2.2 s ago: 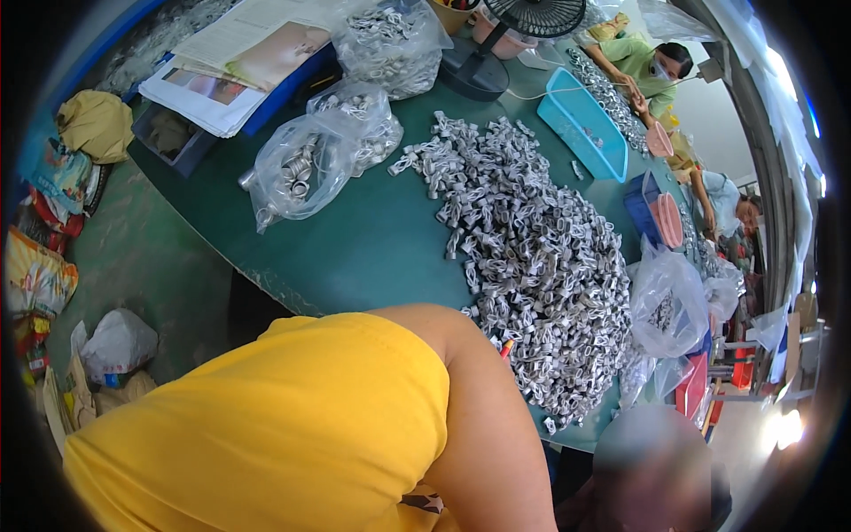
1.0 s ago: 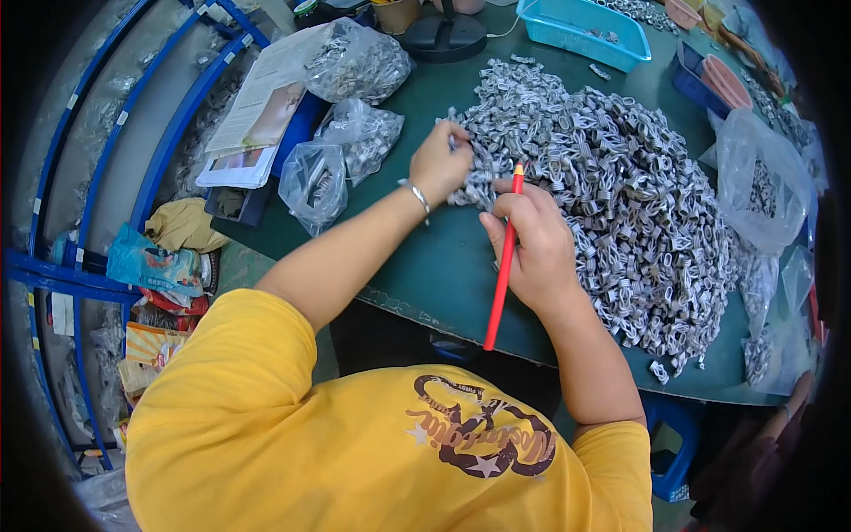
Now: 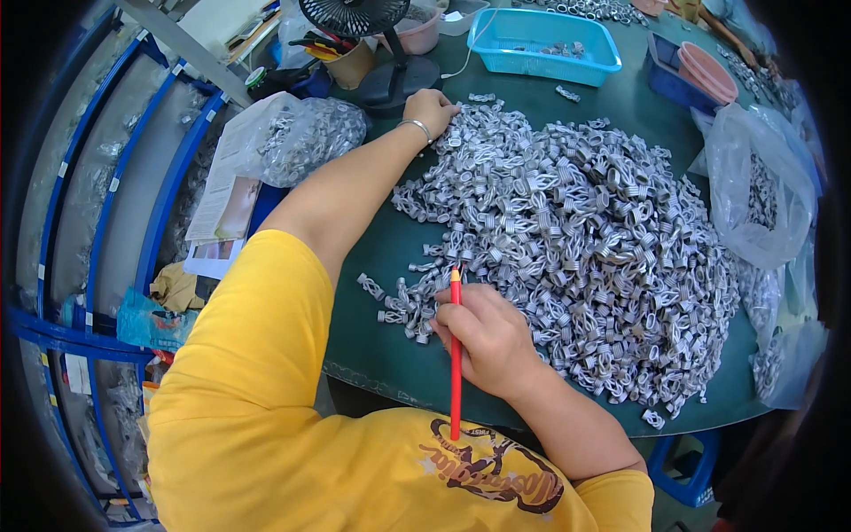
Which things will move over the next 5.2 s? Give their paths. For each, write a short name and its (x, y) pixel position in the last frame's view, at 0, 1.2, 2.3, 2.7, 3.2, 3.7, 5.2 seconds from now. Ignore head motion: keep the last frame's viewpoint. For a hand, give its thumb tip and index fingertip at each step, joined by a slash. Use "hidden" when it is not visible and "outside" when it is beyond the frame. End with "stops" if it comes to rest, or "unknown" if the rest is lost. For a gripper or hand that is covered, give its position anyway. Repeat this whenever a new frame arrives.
red pencil: (456, 354) (453, 352) (451, 349) (457, 352) (454, 353) (465, 350) (469, 328)
left hand: (456, 110)/(445, 106) (478, 189)/(476, 178) (486, 168)/(486, 168) (527, 55)/(529, 55) (490, 84)/(488, 83) (510, 112)/(511, 107) (498, 128)/(509, 121)
right hand: (442, 326)/(449, 317) (444, 322)/(450, 315) (442, 322)/(446, 314) (442, 319)/(446, 313) (446, 320)/(448, 314) (448, 320)/(451, 312) (457, 298)/(459, 286)

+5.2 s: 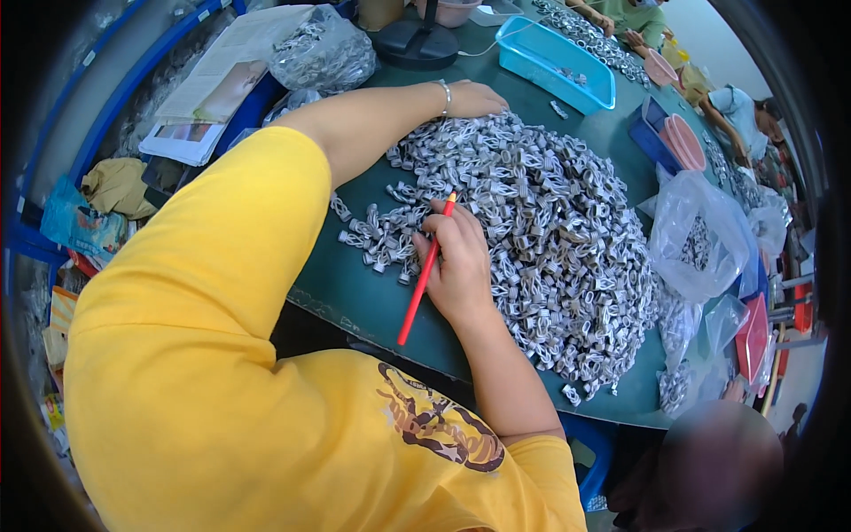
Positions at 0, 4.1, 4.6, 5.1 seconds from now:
red pencil: (428, 269) (444, 284) (456, 288) (457, 280)
silver knot-shaped metal piece: (558, 109) (558, 109) (558, 109) (526, 103)
left hand: (488, 113)/(498, 112) outside (537, 114)/(561, 111) (514, 103)/(520, 95)
right hand: (422, 238)/(431, 226) (426, 242)/(447, 243) (430, 250)/(452, 249) (434, 246)/(456, 243)

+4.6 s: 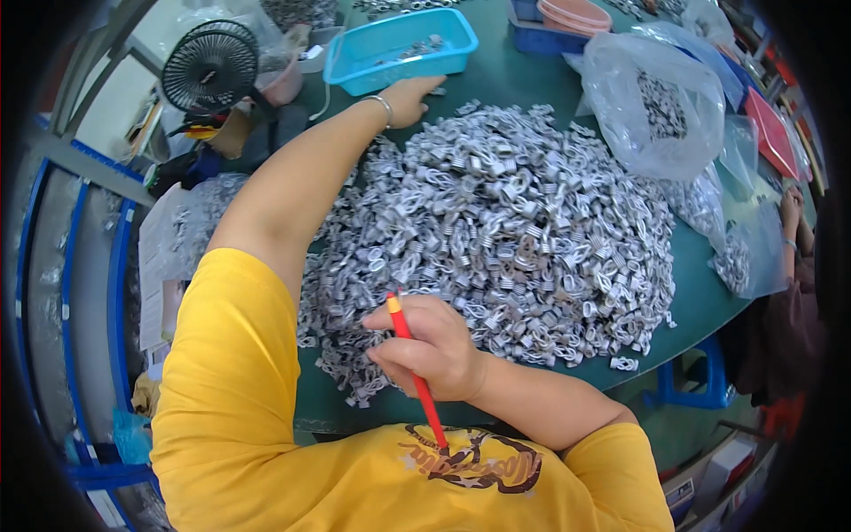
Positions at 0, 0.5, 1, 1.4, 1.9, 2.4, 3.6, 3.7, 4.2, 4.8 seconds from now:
red pencil: (416, 372) (412, 365) (455, 338) (470, 390) (664, 371) (633, 392) (483, 455) (481, 458) (503, 448) (509, 430)
silver knot-shaped metal piece: (436, 90) (406, 116) (296, 405) hidden hidden hidden hidden hidden hidden hidden
silver knot-shaped metal piece: (624, 363) (624, 363) (624, 363) (624, 363) (624, 363) (617, 361) (406, 450) (407, 452) (415, 442) hidden
left hand: (422, 108)/(441, 86) (396, 116)/(396, 104) (339, 222)/(346, 210) (370, 390)/(349, 366) (358, 387)/(344, 379) (347, 392)/(344, 390) (412, 447)/(404, 433) (412, 445)/(407, 431) (411, 442)/(409, 427) (422, 445)/(417, 417)
right hand: (376, 350)/(384, 348) (376, 345)/(382, 342) (411, 285)/(421, 278) (435, 350)/(438, 356) (668, 326)/(676, 325) (627, 356)/(641, 360) (438, 439)/(458, 425) (436, 442)/(459, 427) (456, 420)/(473, 422) (456, 393)/(470, 394)

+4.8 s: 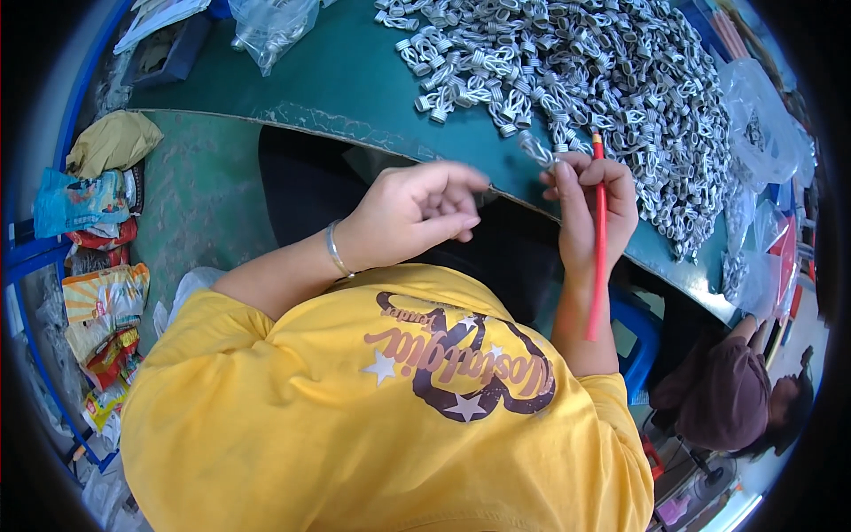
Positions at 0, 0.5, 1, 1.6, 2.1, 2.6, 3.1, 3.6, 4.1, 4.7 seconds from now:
red pencil: (600, 237) (583, 245) (581, 257) (571, 206) (564, 216) (599, 232) (592, 252) (582, 257) (603, 225) (575, 242)
silver knot-shaped metal piece: (537, 150) (514, 196) (509, 205) hidden hidden hidden hidden hidden hidden hidden
silver knot-shaped metal piece: hidden hidden hidden (563, 138) (546, 139) (529, 170) (523, 192) (510, 196) (447, 194) hidden
silver knot-shaped metal piece: hidden hidden hidden hidden hidden hidden hidden hidden (592, 154) (521, 184)
left hand: (467, 219)/(481, 177) (493, 204)/(507, 177) (485, 206)/(494, 192) (455, 229)/(461, 212) (504, 182)/(518, 161) (503, 169)/(512, 148) (494, 202)/(506, 176) (484, 211)/(490, 186) (436, 208)/(436, 190) (492, 180)/(500, 157)
right hand: (560, 166)/(580, 172) (530, 206)/(561, 198) (513, 223)/(571, 214) (566, 152)/(584, 149) (559, 163)/(575, 168) (549, 186)/(571, 183) (535, 208)/(585, 207) (530, 209)/(570, 212) (601, 172)/(613, 173) (524, 197)/(560, 195)

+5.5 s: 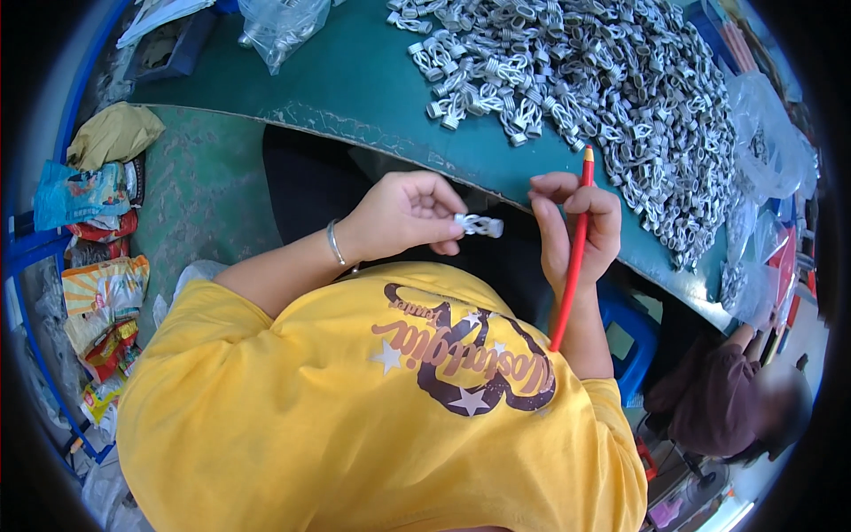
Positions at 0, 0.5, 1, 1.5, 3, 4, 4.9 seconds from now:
red pencil: (577, 250) (538, 177) (600, 227) (589, 247) (598, 229) (575, 212) (587, 241)
silver knot-shaped metal piece: hidden (511, 123) (520, 169) (521, 175) hidden hidden hidden
silver knot-shaped metal piece: hidden hidden hidden hidden (520, 177) (444, 206) hidden
silver knot-shaped metal piece: hidden hidden hidden hidden hidden (536, 122) (524, 176)
left hand: (456, 227)/(459, 213) (462, 237)/(471, 215) (497, 169)/(503, 140) (496, 185)/(504, 152) (497, 180)/(508, 154) (427, 206)/(430, 196) (499, 185)/(511, 159)
right hand: (532, 197)/(569, 201) (526, 128)/(547, 120) (550, 176)/(574, 167) (531, 196)/(584, 193) (547, 182)/(567, 177) (553, 152)/(573, 155) (536, 192)/(581, 189)

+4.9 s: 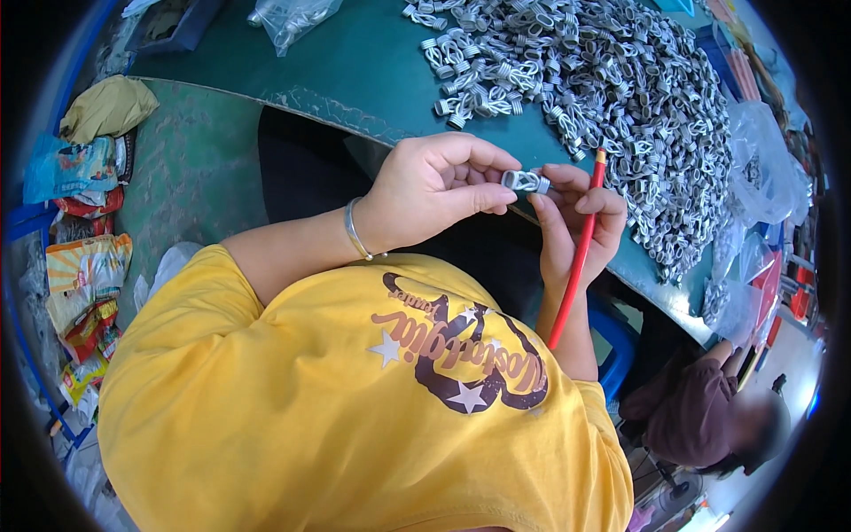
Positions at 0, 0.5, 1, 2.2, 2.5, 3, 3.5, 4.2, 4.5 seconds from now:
red pencil: (582, 250) (556, 219) (584, 210) (574, 214) (537, 154) (584, 213) (578, 236) (586, 203) (575, 185)
silver knot-shaped metal piece: (525, 181) (448, 209) hidden hidden hidden hidden hidden hidden hidden
silver knot-shaped metal piece: hidden hidden (512, 148) (462, 183) (438, 136) (448, 139) (448, 152) (416, 228) hidden
silver knot-shaped metal piece: hidden hidden hidden hidden hidden (503, 150) (518, 164) (435, 223) hidden
left hand: (503, 189)/(517, 164) (429, 209)/(440, 193) (469, 210)/(477, 184) (474, 139)/(497, 149) (482, 154)/(483, 129) (487, 152)/(497, 132) (486, 165)/(496, 141) (439, 196)/(454, 208) (450, 218)/(455, 208)
right hand: (537, 198)/(581, 199) (528, 155)/(550, 162) (539, 144)/(565, 144) (536, 146)/(565, 155) (530, 113)/(543, 100) (532, 165)/(558, 155) (522, 185)/(584, 183) (575, 156)/(595, 161) (571, 151)/(587, 145)

